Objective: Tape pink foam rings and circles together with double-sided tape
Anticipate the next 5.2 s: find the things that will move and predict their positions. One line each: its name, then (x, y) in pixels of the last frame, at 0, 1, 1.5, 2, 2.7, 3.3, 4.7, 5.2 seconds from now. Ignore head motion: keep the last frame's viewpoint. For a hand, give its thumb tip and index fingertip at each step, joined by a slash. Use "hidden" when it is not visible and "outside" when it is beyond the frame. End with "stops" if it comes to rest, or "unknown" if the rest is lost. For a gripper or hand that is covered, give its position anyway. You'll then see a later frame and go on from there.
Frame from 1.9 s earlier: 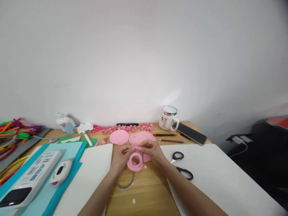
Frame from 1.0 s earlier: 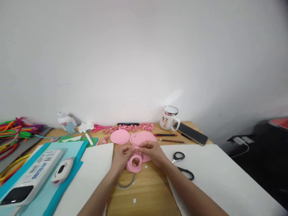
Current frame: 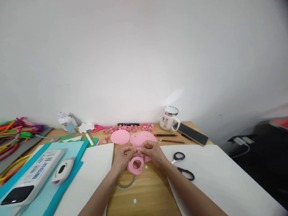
pink spiral-cut strip: (136, 163) (137, 162) (138, 161) (138, 160) (138, 159) (139, 155) stops
right hand: (140, 149)/(141, 150) (141, 149)/(141, 147) (141, 148)/(141, 148) (142, 146)/(142, 144) (141, 149)/(142, 148) (143, 146)/(143, 144) stops

